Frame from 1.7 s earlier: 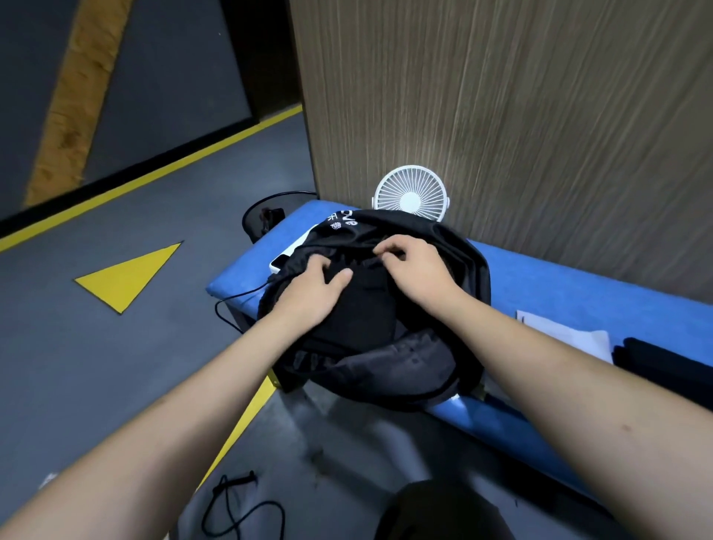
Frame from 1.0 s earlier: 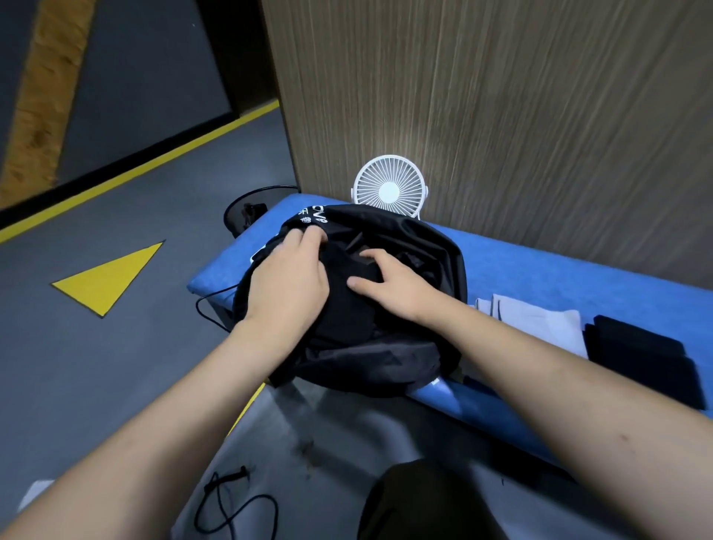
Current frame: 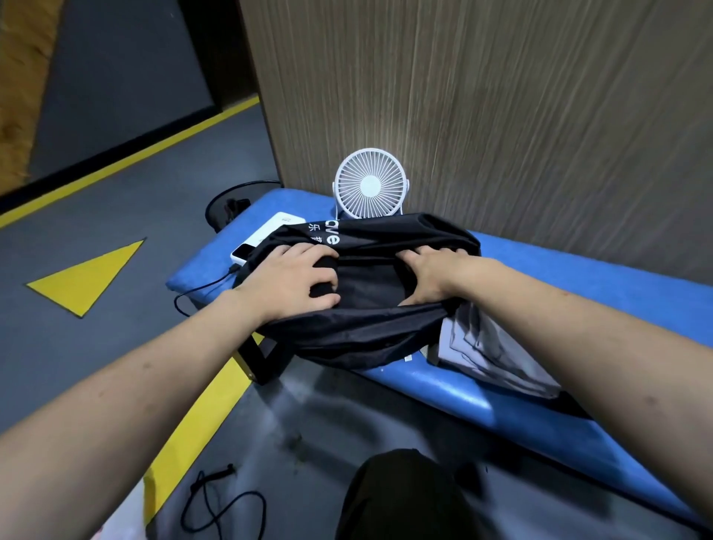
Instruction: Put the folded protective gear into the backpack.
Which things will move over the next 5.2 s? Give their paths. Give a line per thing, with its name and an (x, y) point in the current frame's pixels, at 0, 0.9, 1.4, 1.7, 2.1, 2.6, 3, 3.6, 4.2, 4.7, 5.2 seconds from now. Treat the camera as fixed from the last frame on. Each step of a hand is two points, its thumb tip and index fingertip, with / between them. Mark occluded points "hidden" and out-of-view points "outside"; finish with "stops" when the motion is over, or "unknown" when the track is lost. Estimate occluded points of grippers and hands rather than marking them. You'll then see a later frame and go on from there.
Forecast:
black drawstring backpack: (359, 292) (345, 290) (345, 290) (345, 290) (345, 290) (345, 290) (345, 290) (345, 290) (356, 300) (364, 310) (369, 304)
folded lavender protective gear: (490, 351) (512, 342) (506, 345) (515, 349) (545, 297) (362, 229) (385, 268) (378, 281) (390, 290) (411, 314) (411, 308)
left hand: (339, 296)/(332, 291) (517, 382)/(505, 345) (497, 371)/(487, 355) (494, 359)/(489, 359) (550, 394)/(522, 314) (355, 252)/(372, 239) (379, 297)/(397, 277) (379, 318)/(392, 288) (403, 317)/(416, 279) (421, 350)/(440, 313) (426, 345)/(444, 306)
right hand: (393, 309)/(398, 248) (512, 346)/(505, 295) (492, 357)/(502, 336) (494, 342)/(496, 326) (526, 297)/(508, 291) (365, 230)/(365, 230) (388, 253)/(381, 243) (397, 265)/(400, 243) (463, 306)/(432, 324) (393, 274)/(379, 262) (428, 227)/(402, 202)

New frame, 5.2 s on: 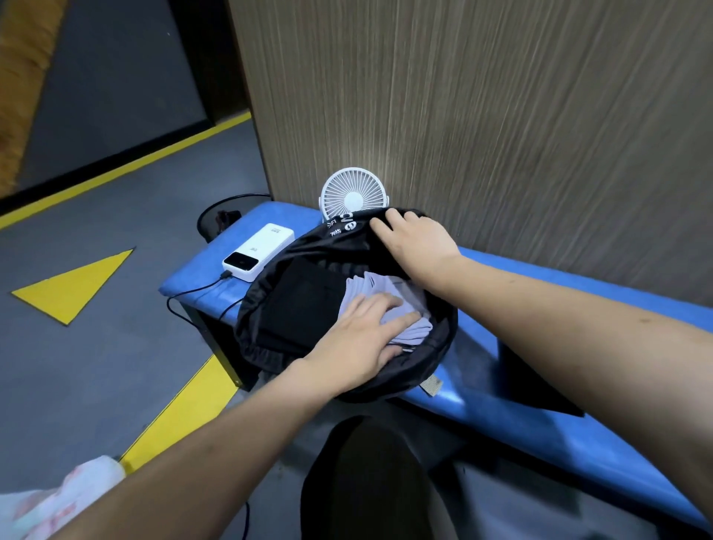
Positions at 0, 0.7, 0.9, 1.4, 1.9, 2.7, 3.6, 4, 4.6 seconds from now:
black drawstring backpack: (348, 306) (356, 305) (354, 309) (362, 313) (362, 313) (362, 313) (362, 313) (373, 319) (660, 394)
folded lavender protective gear: (384, 310) (397, 312) (398, 312) (399, 316) (455, 346) (455, 346) (455, 346) (455, 346) outside
small folded black protective gear: (537, 381) (537, 381) (537, 381) (537, 381) (537, 381) (563, 370) (387, 292) (403, 314) (706, 401)
wide folded black protective gear: (299, 305) (299, 305) (299, 305) (299, 305) (299, 305) (299, 305) (299, 305) (299, 305) (699, 382)
left hand: (399, 344)/(416, 310) (415, 327)/(418, 296) (417, 334)/(416, 300) (390, 340)/(388, 307) (501, 329)/(493, 305) (568, 346)/(532, 340) (393, 255)/(374, 246) (419, 273)/(400, 273) outside/(650, 334)
right hand: (403, 239)/(380, 216) (424, 229)/(408, 234) (417, 267)/(407, 262) (396, 298)/(382, 266) (527, 274)/(518, 246) (559, 366)/(552, 337) (386, 276)/(388, 253) (405, 292)/(405, 283) outside

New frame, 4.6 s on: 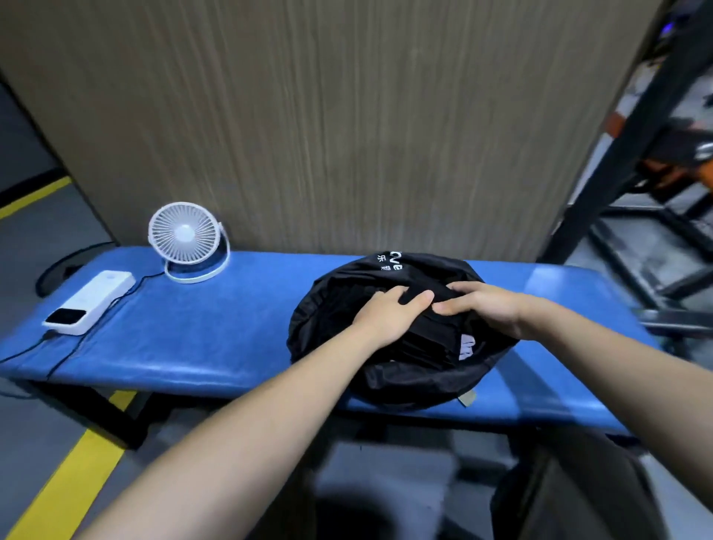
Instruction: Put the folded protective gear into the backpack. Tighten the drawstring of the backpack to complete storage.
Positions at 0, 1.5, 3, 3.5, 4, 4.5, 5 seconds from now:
black drawstring backpack: (399, 332) (436, 338) (493, 317) (465, 328) (466, 337) (485, 344) (483, 341)
small folded black protective gear: (432, 328) (469, 322) hidden hidden hidden hidden hidden
wide folded black protective gear: (343, 317) (386, 326) hidden hidden hidden hidden hidden
left hand: (436, 290)/(413, 290) (336, 309)/(335, 307) (369, 115)/(397, 112) (334, 184)/(351, 192) (537, 337)/(547, 296) (517, 264)/(517, 259) (464, 230)/(463, 224)
right hand: (438, 311)/(443, 303) (512, 342)/(519, 318) (677, 224)/(689, 212) (634, 302)/(659, 291) (646, 295)/(664, 315) (669, 337)/(672, 349) (604, 338)/(642, 344)

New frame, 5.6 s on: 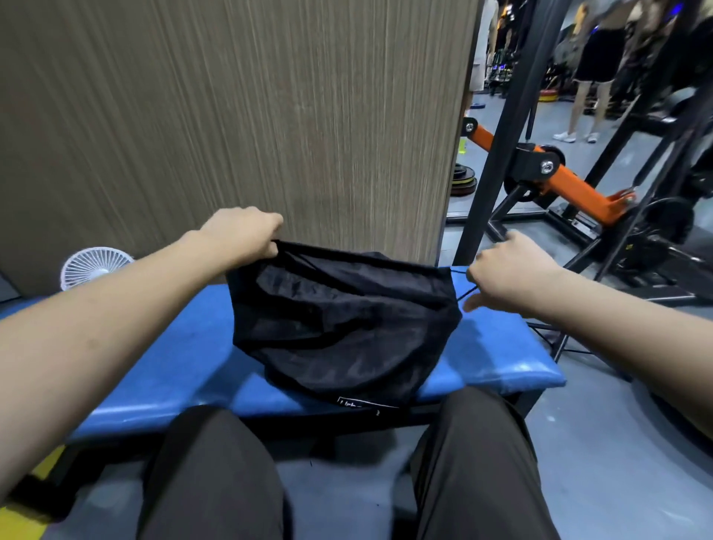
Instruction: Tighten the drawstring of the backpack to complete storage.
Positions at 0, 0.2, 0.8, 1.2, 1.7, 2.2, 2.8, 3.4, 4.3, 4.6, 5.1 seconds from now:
black drawstring backpack: (345, 323) (328, 301) (316, 318) (307, 315) (307, 309) (305, 316) (319, 323) (320, 330) (329, 345) stops
left hand: (272, 244)/(263, 234) (243, 214)/(230, 207) (247, 221)/(228, 240) (241, 201)/(223, 208) (196, 208)/(176, 218) (217, 212)/(196, 222) (229, 241)/(207, 239) (224, 244)/(200, 246) (294, 296)/(297, 270) (424, 326)/(407, 290) (350, 290)/(371, 280)
right hand: (456, 299)/(481, 278) (471, 217)/(476, 219) (411, 274)/(447, 269) (388, 318)/(379, 295) (434, 261)/(427, 258) (415, 309)/(401, 308) (421, 301)/(441, 311) (421, 306)/(429, 310) (404, 312)/(394, 304) (420, 296)/(400, 294) (448, 259)/(430, 269)

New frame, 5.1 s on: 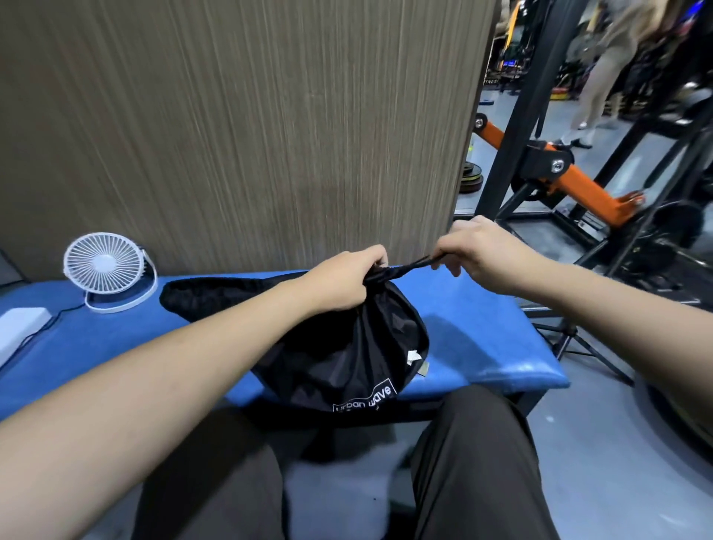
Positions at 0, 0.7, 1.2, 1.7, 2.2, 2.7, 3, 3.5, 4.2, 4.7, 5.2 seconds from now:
left hand: (356, 283)/(378, 274) (378, 307)/(396, 249) (364, 307)/(367, 265) (351, 311)/(368, 266) (333, 307)/(352, 271) (328, 309)/(344, 274) (329, 309)/(350, 278) (343, 321)/(362, 279) (388, 296)/(397, 278) (384, 278)/(387, 265) (346, 268)/(332, 267)
right hand: (457, 255)/(439, 265) (436, 289)/(440, 192) (438, 293)/(449, 297) (447, 243)/(457, 252) (481, 259)/(469, 271) (501, 228)/(496, 212) (468, 248)/(461, 263) (479, 307)/(458, 302) (435, 319)/(422, 291) (390, 273)/(397, 283) (470, 253)/(486, 254)

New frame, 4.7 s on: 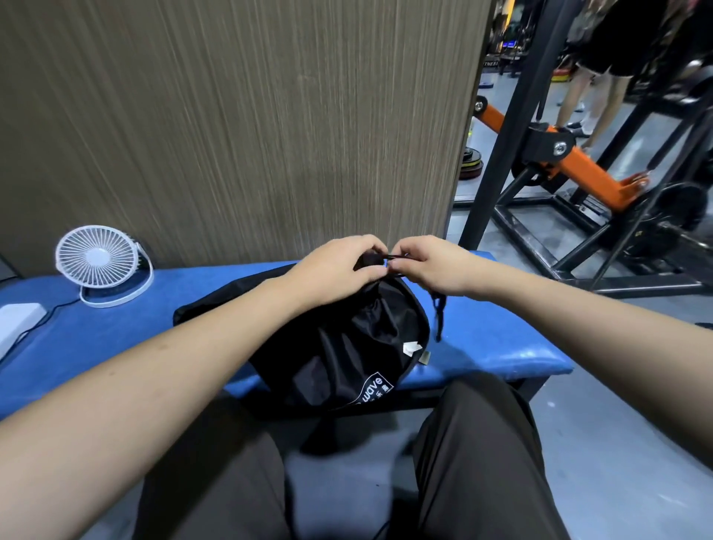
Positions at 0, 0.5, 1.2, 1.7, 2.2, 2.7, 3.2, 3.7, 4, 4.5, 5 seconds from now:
black drawstring backpack: (334, 334) (327, 321) (328, 322) (323, 322) (330, 317) (321, 332) (326, 340) (304, 349) (341, 310) (478, 318) (479, 322)
left hand: (383, 267)/(386, 253) (344, 258)/(330, 256) (346, 262)/(352, 259) (342, 263)/(321, 271) (335, 260)/(316, 266) (318, 268)/(314, 250) (272, 335)/(265, 306) (277, 333)/(267, 304) (324, 271)/(311, 250) (463, 291)/(440, 270) (435, 299)/(418, 267)
right hand: (390, 262)/(397, 272) (471, 239)/(488, 240) (358, 293)/(359, 267) (370, 260)/(383, 267) (435, 245)/(444, 249) (312, 323)/(321, 246) (324, 335)/(344, 273) (295, 323)/(304, 315) (344, 271)/(352, 266) (485, 285)/(493, 277) (498, 290)/(495, 262)

